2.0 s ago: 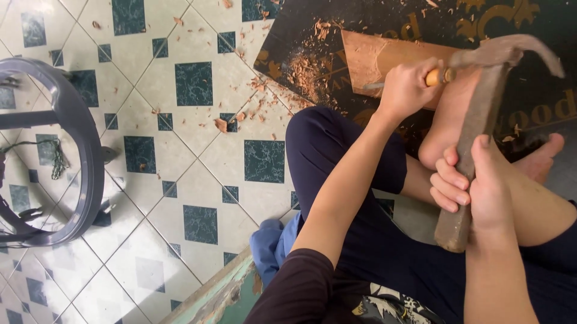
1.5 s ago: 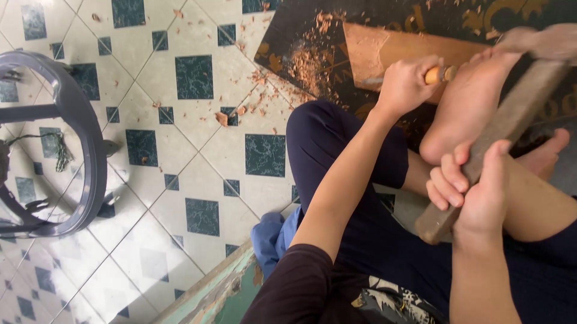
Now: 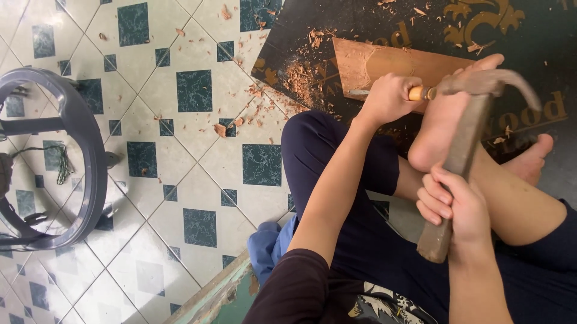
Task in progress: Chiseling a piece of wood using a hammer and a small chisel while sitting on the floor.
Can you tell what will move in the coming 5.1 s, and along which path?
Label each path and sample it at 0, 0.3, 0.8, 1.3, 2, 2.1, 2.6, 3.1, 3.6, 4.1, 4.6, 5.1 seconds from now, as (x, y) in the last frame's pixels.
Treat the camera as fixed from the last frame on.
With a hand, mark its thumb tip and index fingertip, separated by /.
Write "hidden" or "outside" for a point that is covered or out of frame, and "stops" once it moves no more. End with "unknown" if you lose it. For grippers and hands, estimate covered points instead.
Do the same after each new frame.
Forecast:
claw hammer with wooden handle: (468, 140) (462, 140) (491, 152) (475, 146) (508, 153) (501, 149) (517, 138) (471, 143) (454, 146) (465, 142) (450, 142) (472, 167)
left hand: (421, 97)/(404, 99) (418, 95)/(404, 98) (415, 93)/(403, 98) (408, 94)/(401, 98) (416, 90)/(406, 93) (416, 87)/(407, 92) (412, 88)/(400, 93) (423, 101)/(416, 97) (419, 88)/(416, 91) (423, 90)/(408, 96) (408, 92)/(401, 96) (433, 89)/(418, 95)
right hand: (432, 171)/(446, 189) (431, 167)/(448, 187) (434, 177)/(446, 194) (427, 172)/(438, 186) (464, 182)/(467, 193) (459, 177)/(462, 188) (472, 169)/(478, 181) (436, 179)/(442, 186) (431, 171)/(442, 188) (433, 174)/(442, 186) (425, 171)/(435, 180) (451, 173)/(455, 175)

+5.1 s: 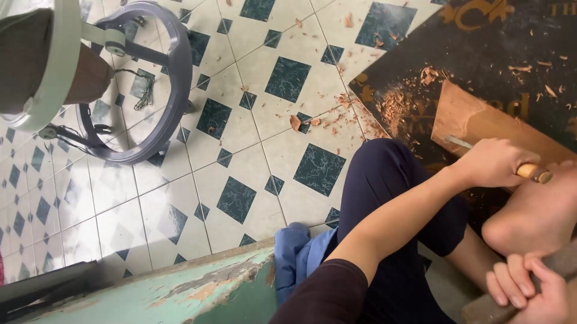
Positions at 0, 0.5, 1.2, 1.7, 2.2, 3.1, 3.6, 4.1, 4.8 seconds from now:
claw hammer with wooden handle: (559, 265) (547, 288) (541, 280) (575, 238) (570, 235) (532, 214) outside (551, 223) outside
small chisel with orange handle: (498, 159) (493, 157) (487, 153) (491, 162) (492, 156) (477, 151) (492, 154) stops
left hand: (535, 172)/(514, 171) (529, 165)/(511, 169) (524, 162)/(502, 164) (528, 176)/(509, 174) (535, 163)/(508, 166) (508, 162)/(497, 162) (526, 165)/(508, 166) (521, 158)/(505, 159) (517, 162)/(506, 162)
right hand: (528, 262)/(537, 266) (554, 265)/(548, 275) (539, 258)/(543, 274) (529, 259)/(534, 268) (518, 257)/(522, 269) (488, 239)/(494, 248) (537, 261)/(537, 268) (508, 243)/(521, 261) (520, 250)/(528, 267)

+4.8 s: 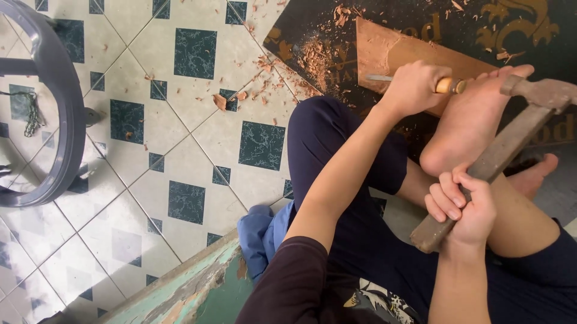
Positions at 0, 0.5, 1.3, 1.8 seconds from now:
claw hammer with wooden handle: (503, 148) (473, 144) (484, 143) (502, 139)
left hand: (444, 87)/(434, 89) (434, 88)/(428, 89) (455, 84)/(440, 87) (445, 78)/(436, 80)
right hand: (457, 177)/(466, 192) (435, 175)/(450, 188) (446, 172)/(452, 180) (450, 166)/(458, 180)

